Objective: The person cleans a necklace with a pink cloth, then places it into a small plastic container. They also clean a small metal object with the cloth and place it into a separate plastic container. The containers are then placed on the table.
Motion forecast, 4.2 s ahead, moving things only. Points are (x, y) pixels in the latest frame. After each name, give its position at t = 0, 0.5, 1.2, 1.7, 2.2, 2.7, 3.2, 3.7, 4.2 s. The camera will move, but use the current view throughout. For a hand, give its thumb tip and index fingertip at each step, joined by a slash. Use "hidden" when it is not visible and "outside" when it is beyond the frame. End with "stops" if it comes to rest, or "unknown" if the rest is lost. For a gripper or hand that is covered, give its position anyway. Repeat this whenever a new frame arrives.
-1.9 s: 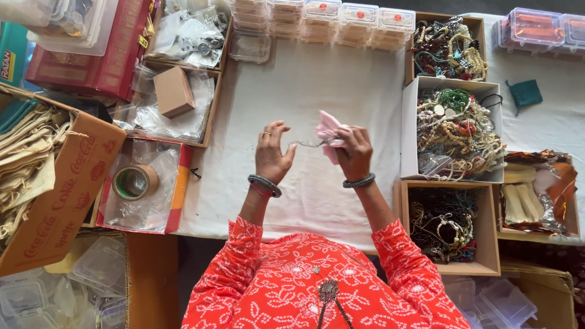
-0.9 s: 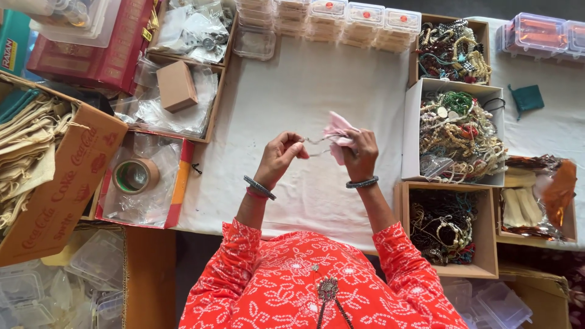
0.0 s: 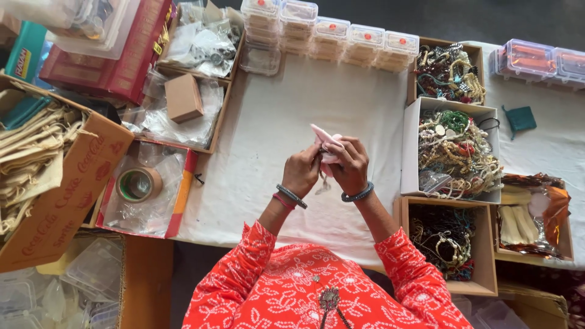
pink cloth: (327, 146) (350, 145) (348, 176) (361, 180) stops
metal chain necklace: (323, 169) (310, 143) (287, 147) (296, 159) (303, 165) (317, 167) (314, 171) (314, 170) (305, 165)
left hand: (321, 154)/(323, 146) (287, 143)/(293, 144) (284, 148)/(291, 145) (287, 156)/(294, 155) (277, 155)/(289, 156) (311, 170)/(316, 170) (306, 171)/(312, 170) (309, 165)/(314, 169) (289, 151)/(293, 156)
right hand: (325, 156)/(327, 144) (349, 150)/(356, 141) (347, 179)/(348, 158) (304, 166)/(300, 159) (324, 179)/(326, 175) (317, 166)/(317, 159) (320, 162)/(319, 156) (321, 164)/(322, 158) (322, 180)/(323, 174)

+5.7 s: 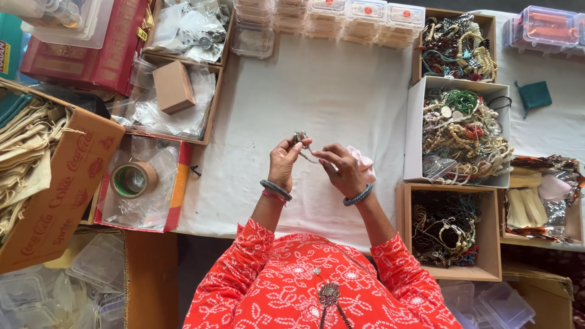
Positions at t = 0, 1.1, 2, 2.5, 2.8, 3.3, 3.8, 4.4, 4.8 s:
metal chain necklace: (303, 143) (314, 151) (314, 139) (312, 131) (310, 128) (309, 132) (304, 131) stops
left hand: (300, 143)/(303, 136) (316, 153)/(317, 152) (316, 145)/(315, 144) (305, 143)/(306, 138) (306, 141)/(307, 135) (305, 143)/(302, 134) (246, 176)/(251, 182) (190, 166)/(169, 149) (197, 165)/(180, 153)
right hand: (320, 161)/(314, 152) (323, 150)/(324, 147) (320, 145)/(320, 137) (321, 136)/(323, 130) (320, 134)/(322, 129) (320, 134)/(323, 131) (328, 155)/(332, 143) (337, 151)/(340, 142) (337, 151)/(339, 143)

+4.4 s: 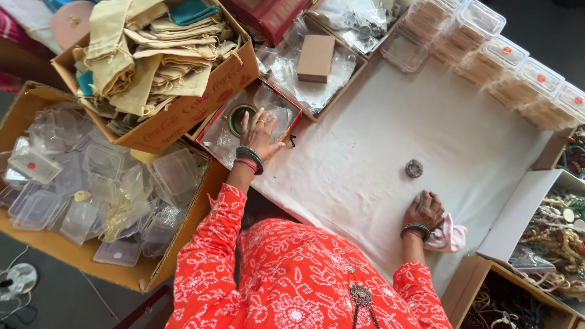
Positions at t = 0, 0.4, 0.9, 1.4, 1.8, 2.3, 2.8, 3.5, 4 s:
small clear plastic bag: hidden (275, 123) (288, 120) (358, 156) (379, 174) (382, 184) (383, 188) (384, 193) (384, 193)
left hand: (284, 142)/(275, 117) (287, 143)/(278, 124) (287, 118)/(291, 113) (355, 148)/(359, 152) (373, 173)/(376, 150) (383, 192)/(391, 163) (386, 198)/(395, 162) (383, 201)/(398, 174) (386, 196)/(389, 169)
right hand: (417, 197)/(424, 191) (417, 198)/(423, 191) (417, 198)/(424, 192) (358, 170)/(372, 159) (380, 176)/(378, 174) (391, 183)/(382, 179) (387, 186)/(382, 183) (392, 191)/(385, 188) (389, 191)/(385, 189)

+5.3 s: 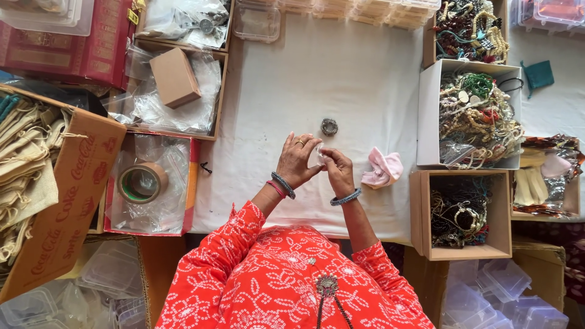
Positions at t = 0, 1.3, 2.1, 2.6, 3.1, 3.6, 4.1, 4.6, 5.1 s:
metal chain necklace: (329, 127) (327, 128) (343, 132) (341, 143) (339, 151) (336, 148) (333, 150) stops
small clear plastic bag: (321, 154) (297, 150) (304, 146) (325, 147) (331, 152) stops
left hand: (324, 166)/(320, 140) (308, 159)/(300, 133) (312, 154)/(306, 131) (334, 159)/(332, 129) (333, 165)/(335, 132) (336, 165)/(334, 129) stops
right hand: (325, 156)/(321, 151) (332, 128)/(339, 126) (344, 131)/(347, 130) (345, 141)/(341, 138) (338, 152)/(338, 143) (333, 150)/(336, 140) (335, 163)/(334, 137) (333, 159)/(332, 141) (339, 151)/(338, 142)

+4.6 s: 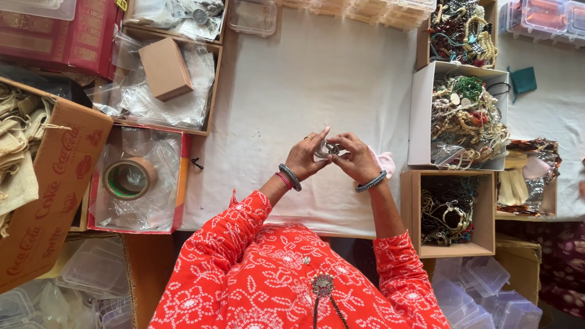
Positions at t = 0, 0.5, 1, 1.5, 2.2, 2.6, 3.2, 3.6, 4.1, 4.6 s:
metal chain necklace: (326, 149) (324, 148) (325, 149) (329, 150) (322, 150) (320, 155) (321, 153) (318, 148) (313, 143) (322, 128)
small clear plastic bag: (324, 149) (324, 148) (325, 148) (329, 147) (323, 148) (321, 151) (321, 152) (318, 148) (315, 143) (324, 128)
left hand: (332, 159)/(328, 125) (333, 161)/(330, 123) (333, 160)/(332, 124) (326, 151)/(317, 115) (317, 140)/(325, 137) (320, 140)/(327, 141) (317, 142)/(321, 142) (311, 136)/(315, 140) (310, 131)/(312, 133) (262, 146)/(267, 144)
right hand: (328, 157)/(328, 139) (335, 149)/(334, 140) (334, 147)/(333, 140) (340, 147)/(334, 144) (331, 150)/(330, 145) (332, 147)/(330, 142) (333, 146)/(330, 146) (332, 145)/(329, 144) (324, 143)/(323, 139) (337, 131)/(340, 124)

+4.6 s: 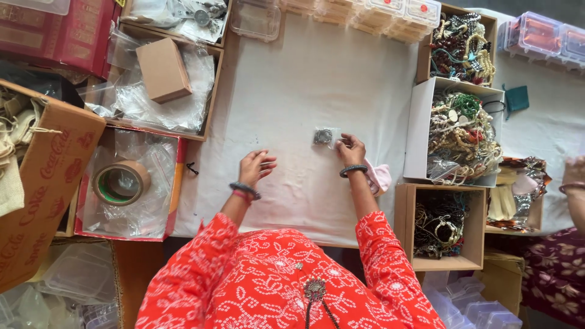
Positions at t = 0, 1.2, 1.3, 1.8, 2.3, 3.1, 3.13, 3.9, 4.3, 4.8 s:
pink cloth: (378, 177) (378, 177) (378, 177) (378, 177) (378, 177) (378, 177) (378, 177) (398, 186) (394, 192) (341, 170)
clear hinged plastic container: (86, 273) (86, 273) (86, 273) (86, 273) (86, 273) (81, 249) (78, 252) (267, 166) (313, 162) (309, 162)
left hand: (262, 152)/(266, 151) (229, 168)/(233, 166) (229, 168)/(234, 165) (173, 198)/(178, 197) (62, 326)/outside (88, 252)/(26, 264) (84, 254)/(24, 273) (246, 163)/(255, 142) (280, 140)/(279, 136) (300, 166)/(293, 153)
right hand: (338, 141)/(341, 133) (318, 140)/(323, 124) (320, 137)/(329, 117) (338, 157)/(344, 150) (343, 154)/(346, 150) (337, 155)/(341, 149) (339, 156)/(342, 150) (369, 174)/(380, 163) (377, 191)/(385, 184) (340, 167)/(344, 157)

